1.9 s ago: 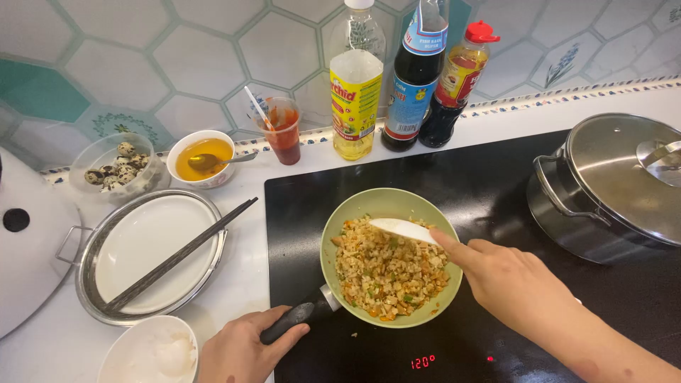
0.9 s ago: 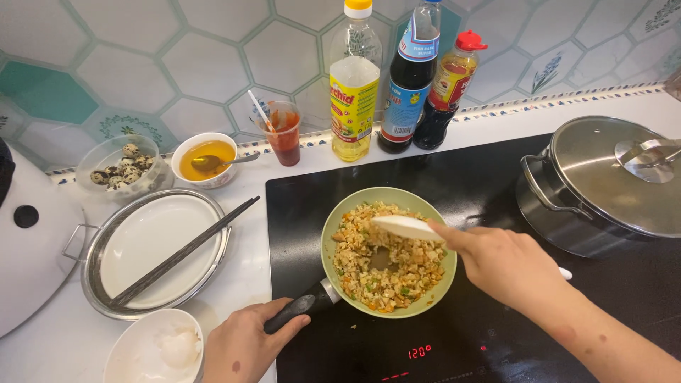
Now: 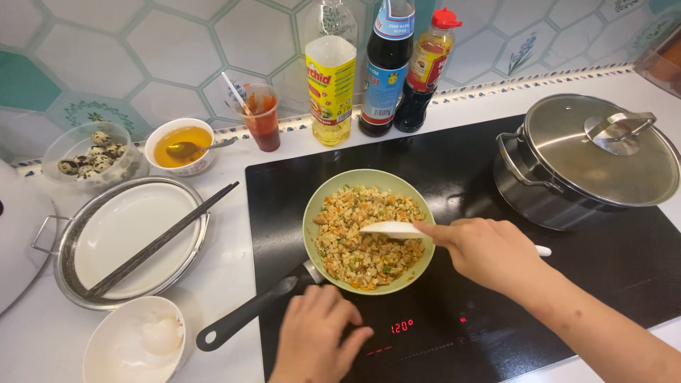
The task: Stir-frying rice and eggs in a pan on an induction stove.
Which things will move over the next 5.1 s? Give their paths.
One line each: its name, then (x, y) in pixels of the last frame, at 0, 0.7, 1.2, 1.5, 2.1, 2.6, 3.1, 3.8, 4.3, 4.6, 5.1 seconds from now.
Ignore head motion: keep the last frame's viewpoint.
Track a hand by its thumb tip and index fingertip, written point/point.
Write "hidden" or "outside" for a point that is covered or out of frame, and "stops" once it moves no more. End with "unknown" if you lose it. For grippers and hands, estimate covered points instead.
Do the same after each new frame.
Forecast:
white plastic rice paddle: (406, 230) (414, 226) (384, 210) (376, 202) (369, 238) (382, 221) (382, 204) (410, 187) (377, 215) (424, 224) (381, 228)
left hand: (367, 335)/(350, 324) (379, 352)/(353, 346) (294, 298)/(275, 282) stops
right hand: (456, 245)/(412, 220) (453, 242)/(424, 215) (424, 224)/(392, 200) (421, 215)/(383, 194) (415, 249)/(368, 236) (427, 232)/(385, 212) (428, 227)/(388, 196) (448, 206)/(421, 177) (419, 247)/(388, 209) (464, 256)/(444, 216) (416, 257)/(397, 219)

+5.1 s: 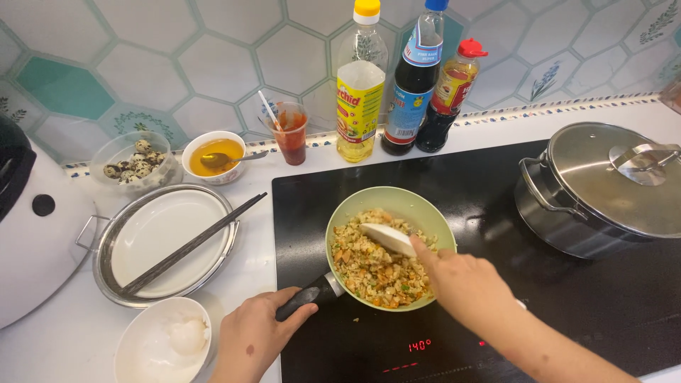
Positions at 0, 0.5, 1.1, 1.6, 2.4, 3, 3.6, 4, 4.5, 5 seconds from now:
white plastic rice paddle: (400, 243) (411, 236) (415, 243) (410, 246) (396, 230) (390, 230) (411, 226) (402, 261) (414, 250) (439, 278)
right hand: (435, 274)/(417, 234) (445, 260)/(420, 223) (444, 260)/(421, 232) (441, 261)/(419, 235) (445, 242)/(395, 226) (435, 245)/(398, 223) (454, 246)/(421, 220) (452, 276)/(411, 248) (466, 262)/(419, 236) (500, 266)/(454, 268)

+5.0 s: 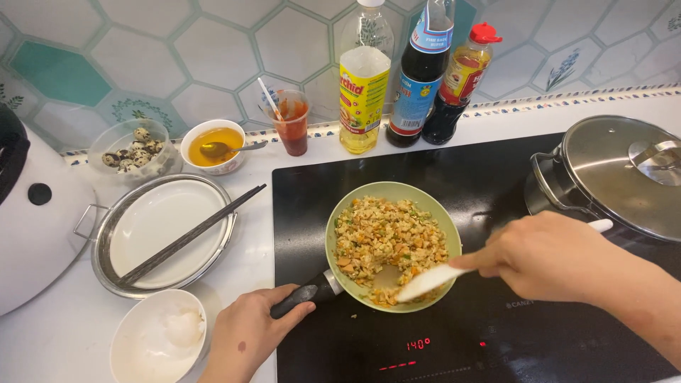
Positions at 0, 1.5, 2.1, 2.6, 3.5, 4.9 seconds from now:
white plastic rice paddle: (437, 278) (413, 241) (394, 217) (421, 218) (410, 255) (436, 240)
left hand: (313, 307)/(296, 290) (309, 310)/(298, 293) (310, 310)/(299, 293) (309, 311)/(296, 294) (311, 308)/(298, 290) (427, 377)/(401, 358)
right hand: (502, 267)/(454, 267) (465, 263)/(423, 231) (446, 238)/(402, 208) (462, 247)/(438, 215) (440, 270)/(419, 239) (466, 253)/(441, 226)

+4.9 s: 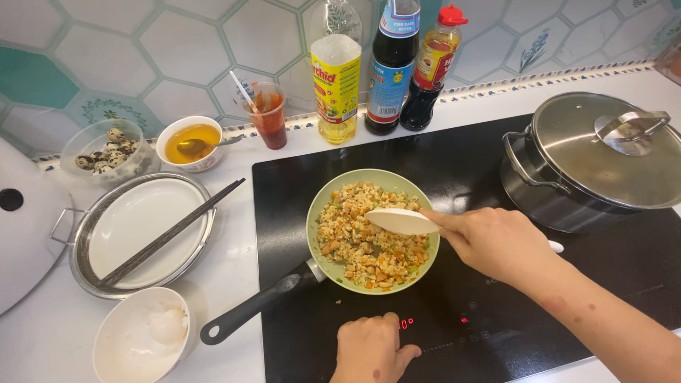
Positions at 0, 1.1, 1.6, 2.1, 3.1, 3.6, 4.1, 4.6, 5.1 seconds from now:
white plastic rice paddle: (415, 222) (371, 218) (374, 239) (383, 228) (380, 225) (366, 230) (384, 217) (401, 183) (382, 210)
left hand: (414, 357)/(388, 341) (294, 295)/(280, 281) stops
right hand: (444, 233)/(420, 208) (423, 230)/(372, 210) (420, 259)/(381, 227) (413, 241)/(394, 215) (420, 237)/(387, 217) (420, 233)/(373, 220) (433, 232)/(394, 207) (442, 204)/(409, 172) (429, 236)/(392, 204)

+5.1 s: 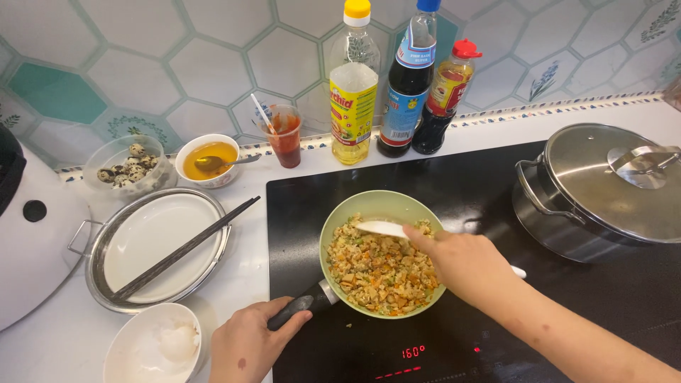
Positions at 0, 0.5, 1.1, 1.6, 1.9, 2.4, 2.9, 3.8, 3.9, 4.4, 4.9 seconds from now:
white plastic rice paddle: (396, 230) (423, 225) (404, 253) (406, 270) (411, 277) (398, 259) (371, 232) (390, 224) (398, 231) (401, 268) (403, 267)
right hand: (443, 258)/(406, 224) (464, 256)/(440, 215) (449, 275)/(414, 244) (460, 271)/(411, 256) (457, 280)/(423, 270) (446, 272)/(402, 240) (419, 251)/(377, 224) (436, 238)/(393, 216) (446, 240)/(403, 222) (456, 278)/(409, 259) (440, 276)/(414, 250)

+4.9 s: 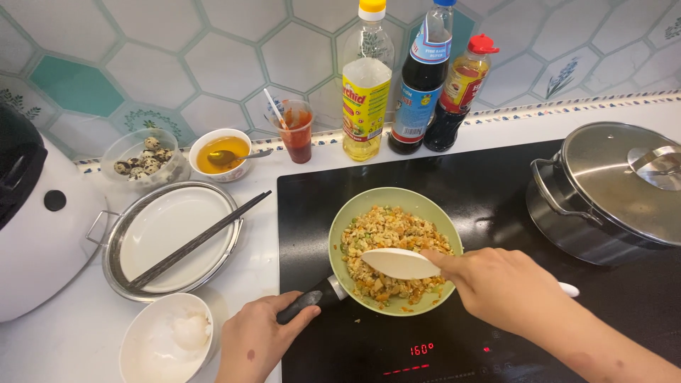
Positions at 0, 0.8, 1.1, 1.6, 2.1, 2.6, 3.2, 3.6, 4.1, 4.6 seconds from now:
white plastic rice paddle: (413, 265) (411, 290) (437, 291) (444, 269) (451, 252) (436, 216) (401, 233) (384, 231) (406, 246) (418, 214)
right hand: (450, 275)/(424, 248) (446, 294)/(417, 277) (483, 292)/(443, 278) (501, 257)/(449, 257) (507, 242)/(458, 242) (469, 264)/(450, 218) (443, 259)/(399, 226) (427, 253)/(385, 228) (456, 274)/(420, 238) (462, 250)/(427, 213)

